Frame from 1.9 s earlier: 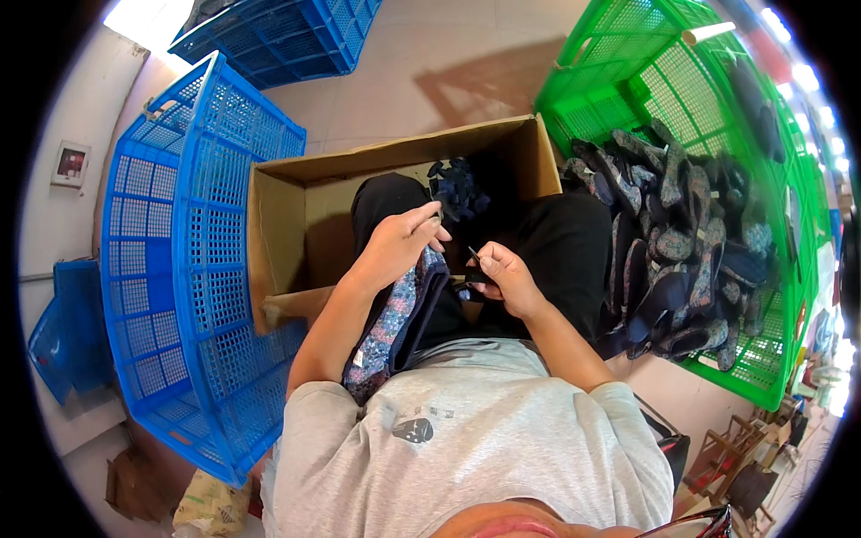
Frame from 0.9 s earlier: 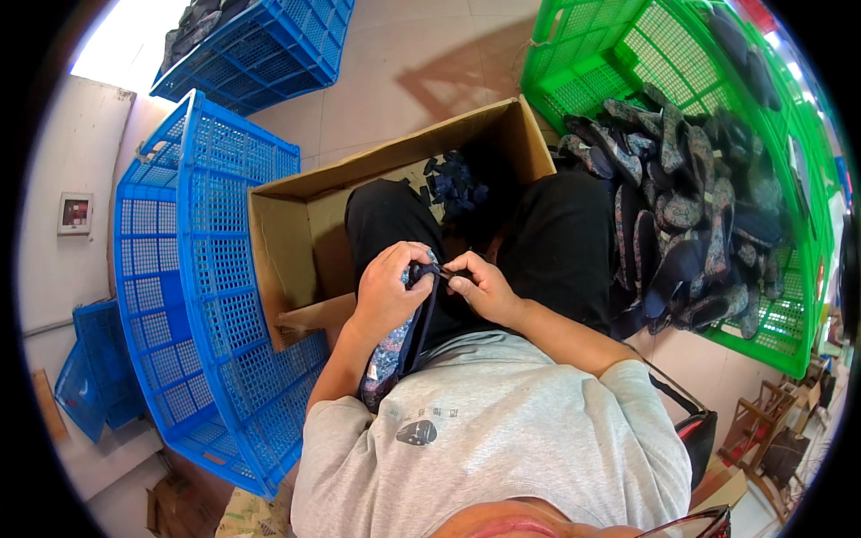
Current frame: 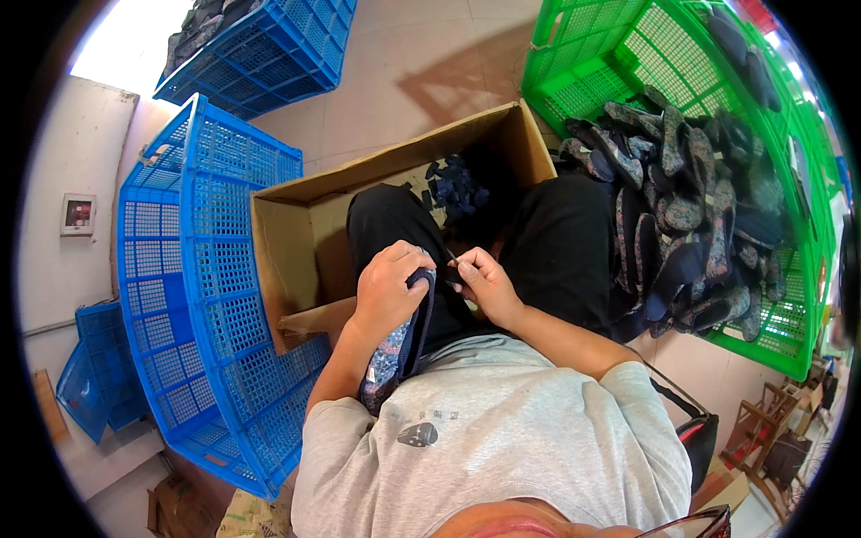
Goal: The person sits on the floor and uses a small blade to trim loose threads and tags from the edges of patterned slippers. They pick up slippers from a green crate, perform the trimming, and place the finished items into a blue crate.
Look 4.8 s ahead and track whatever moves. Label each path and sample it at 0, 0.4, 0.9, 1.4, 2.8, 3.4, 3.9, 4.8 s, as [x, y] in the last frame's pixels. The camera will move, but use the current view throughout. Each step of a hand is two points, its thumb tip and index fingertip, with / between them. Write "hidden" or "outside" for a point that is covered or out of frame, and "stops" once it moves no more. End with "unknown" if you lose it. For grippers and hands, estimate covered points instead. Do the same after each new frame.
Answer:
blue floral slipper with navy lining: [400, 336] [401, 330] [402, 330] [407, 331] [424, 307] [426, 316] [428, 310] [428, 319]
small black thread snips: [455, 262] [442, 278] [442, 275] [465, 253] [461, 229] [484, 274] [473, 260] [450, 239]
left hand: [421, 279]/[428, 266] [415, 272]/[417, 262] [418, 271]/[418, 260] [435, 286]/[426, 244] [417, 253]/[421, 224] [412, 303]/[399, 293] [419, 303]/[412, 284] [425, 287]/[427, 279]
right hand: [459, 266]/[454, 269] [441, 289]/[441, 276] [439, 284]/[442, 272] [463, 254]/[463, 249] [449, 240]/[447, 221] [440, 300]/[454, 251] [446, 271]/[445, 247] [459, 269]/[451, 269]

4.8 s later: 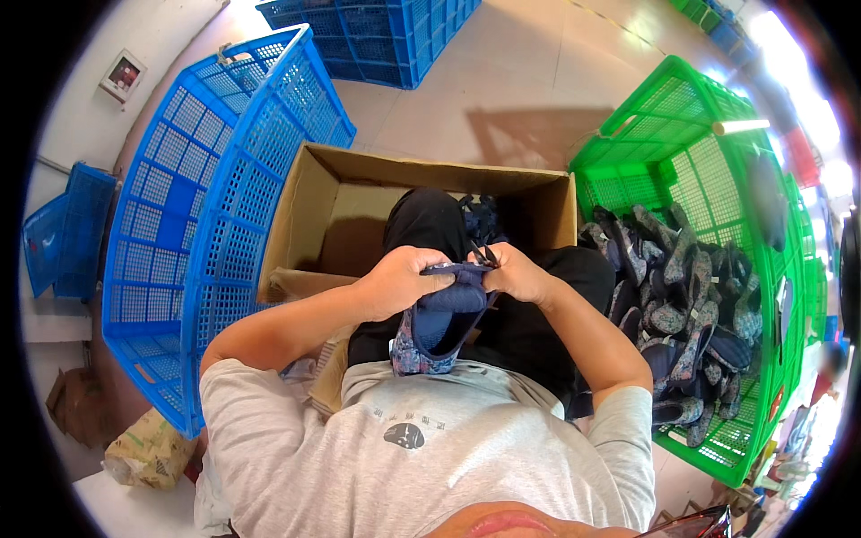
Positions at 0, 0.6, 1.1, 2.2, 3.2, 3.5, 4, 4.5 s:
blue floral slipper with navy lining: [439, 317] [425, 300] [398, 256] [423, 272] [422, 278] [421, 280] [422, 281] [440, 285]
small black thread snips: [486, 257] [481, 266] [495, 272] [501, 286] [509, 265] [482, 270] [484, 269] [517, 270]
left hand: [450, 288]/[452, 283] [386, 259]/[409, 257] [321, 232]/[342, 223] [448, 268]/[453, 256] [454, 252]/[454, 254] [460, 254]/[463, 253] [470, 255]/[469, 254] [470, 239]/[475, 228]
right hand: [481, 285]/[477, 282] [465, 276]/[450, 261] [474, 278]/[474, 275] [475, 291]/[477, 275] [516, 270]/[505, 255] [489, 285]/[483, 272] [485, 282]/[481, 265] [497, 273]/[486, 265]

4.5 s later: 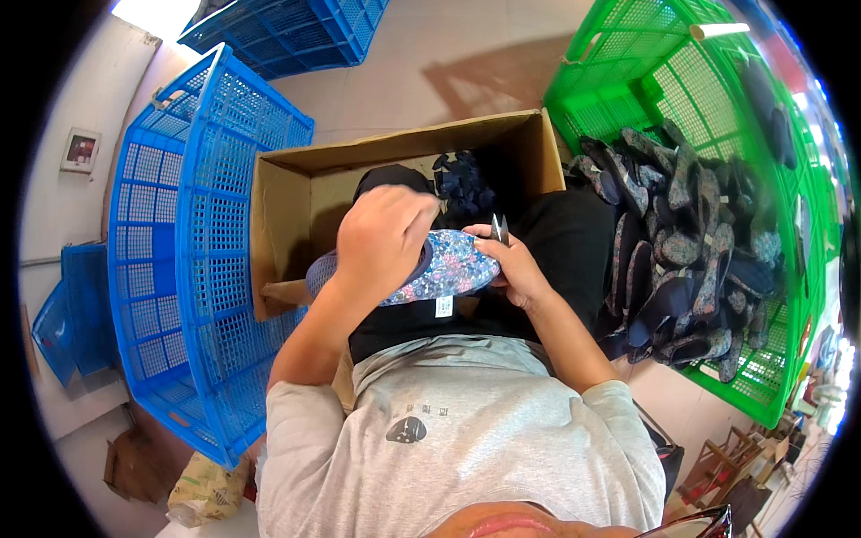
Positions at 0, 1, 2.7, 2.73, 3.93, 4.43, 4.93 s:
blue floral slipper with navy lining: [420, 268] [418, 255] [436, 257] [436, 257] [420, 232] [428, 215] [432, 210]
small black thread snips: [499, 233] [504, 228] [445, 279] [445, 278] [437, 186] [464, 173] [463, 190]
left hand: [428, 219]/[431, 206] [405, 265]/[397, 232] [417, 267]/[412, 262] [415, 268]/[410, 263] [392, 215]/[387, 213] [422, 248]/[409, 235] [409, 236]/[400, 232]
right hand: [477, 241]/[465, 234] [487, 228]/[476, 232] [439, 312]/[434, 287] [437, 312]/[432, 288] [410, 210]/[419, 202] [431, 190]/[442, 188] [435, 188]/[443, 188]

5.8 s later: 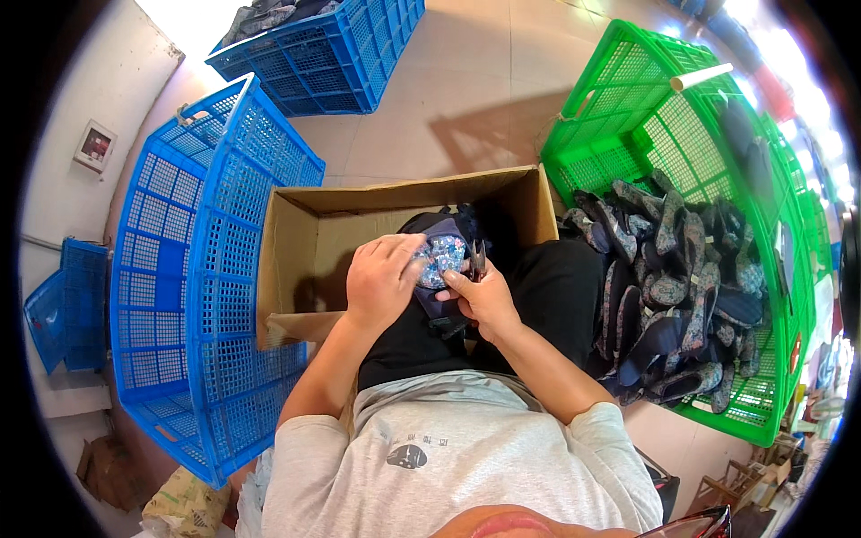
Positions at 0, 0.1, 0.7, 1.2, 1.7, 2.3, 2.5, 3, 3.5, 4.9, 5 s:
blue floral slipper with navy lining: [441, 269] [440, 267] [439, 269] [425, 261] [415, 253] [404, 257] [405, 260] [412, 283] [413, 284] [440, 267] [446, 268]
small black thread snips: [476, 262] [469, 259] [478, 265] [461, 269] [445, 265] [427, 274] [437, 280] [473, 291] [500, 282] [509, 302] [509, 303]
left hand: [418, 267]/[418, 246] [428, 278]/[431, 253] [426, 278]/[425, 253] [412, 243]/[410, 226] [391, 213]/[387, 205] [378, 224]/[381, 206] [376, 226]/[382, 213] [346, 226]/[366, 198] [367, 222]/[360, 194] [371, 256]/[360, 229] [379, 258]/[374, 234]
right hand: [446, 271]/[454, 267] [443, 270]/[448, 267] [462, 279]/[468, 255] [457, 288]/[454, 257] [441, 282]/[438, 256] [430, 289]/[423, 267] [433, 293]/[429, 271] [461, 307]/[452, 300] [488, 294]/[480, 271] [529, 255]/[505, 267] [531, 256]/[512, 264]

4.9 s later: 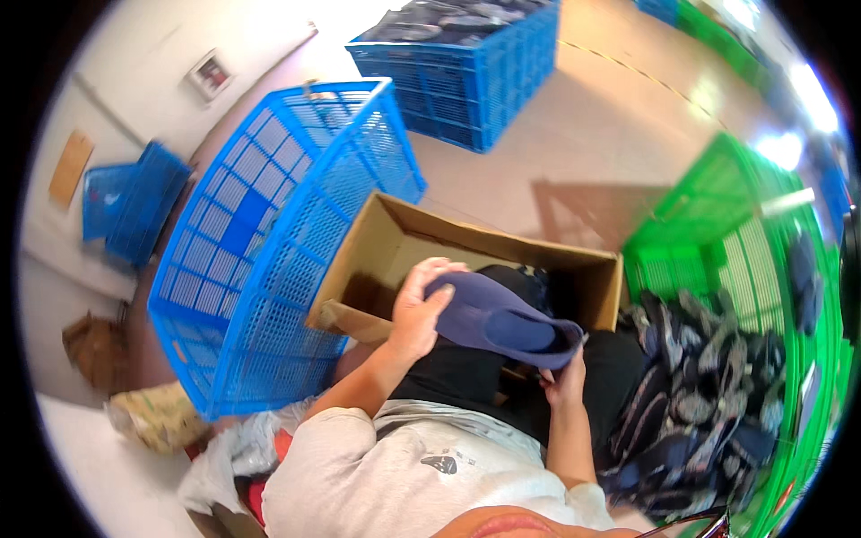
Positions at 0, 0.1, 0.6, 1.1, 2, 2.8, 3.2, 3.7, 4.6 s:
blue floral slipper with navy lining: [503, 320] [508, 323] [444, 259] hidden hidden hidden hidden hidden hidden
blue floral slipper with navy lining: [722, 427] [722, 427] [722, 427] [722, 427] [722, 427] [722, 427] [722, 427] [720, 429] [518, 306]
small black thread snips: [550, 372] [550, 373] [558, 351] [551, 354] [522, 356] [666, 389] [681, 473] [692, 462] [592, 362]
left hand: [449, 289]/[447, 263] [454, 294]/[456, 271] [384, 268]/[397, 266] [453, 307]/[457, 298] [508, 352]/[515, 346] [503, 347]/[512, 343] [501, 348]/[510, 345] [507, 352]/[515, 347] [469, 335]/[479, 332]
right hand: [582, 335]/[558, 339] [584, 337]/[565, 338] [572, 334]/[555, 332] [554, 339]/[547, 338] [530, 344]/[527, 339] [659, 380]/[663, 372] [684, 463]/[688, 464] [689, 453]/[697, 460] [570, 356]/[580, 354]

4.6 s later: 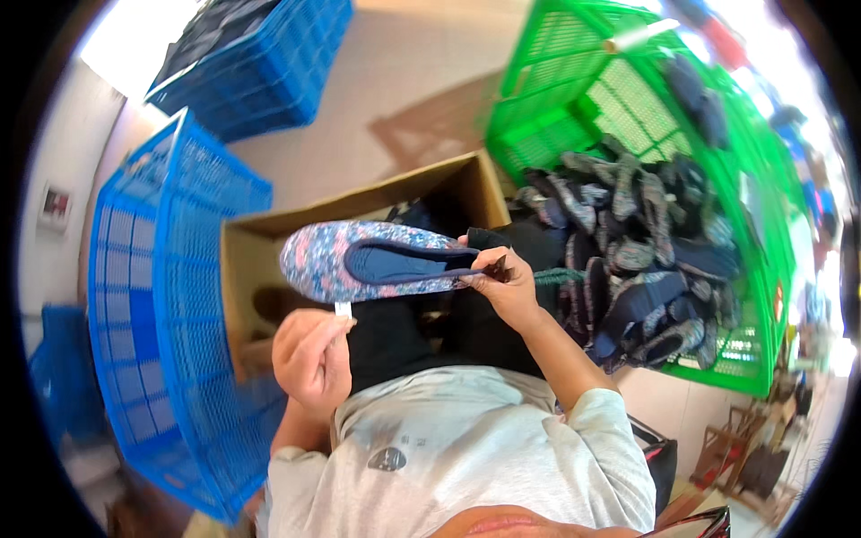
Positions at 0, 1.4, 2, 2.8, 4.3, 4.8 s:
blue floral slipper with navy lining: [382, 261] [370, 355] [373, 357] [377, 356] [377, 361] [379, 365]
small black thread snips: [495, 270] [457, 287] [461, 306] [433, 311] [443, 299] [437, 305]
left hand: [342, 322]/[346, 316] [417, 307]/[417, 304] [420, 294]/[418, 299] [427, 289]/[425, 295] [408, 253]/[416, 254] [413, 316]/[413, 282]
right hand: [469, 276]/[477, 269] [437, 294]/[437, 286] [479, 290]/[459, 284] [433, 307]/[432, 318] [436, 307]/[440, 303] [428, 324]/[430, 298]

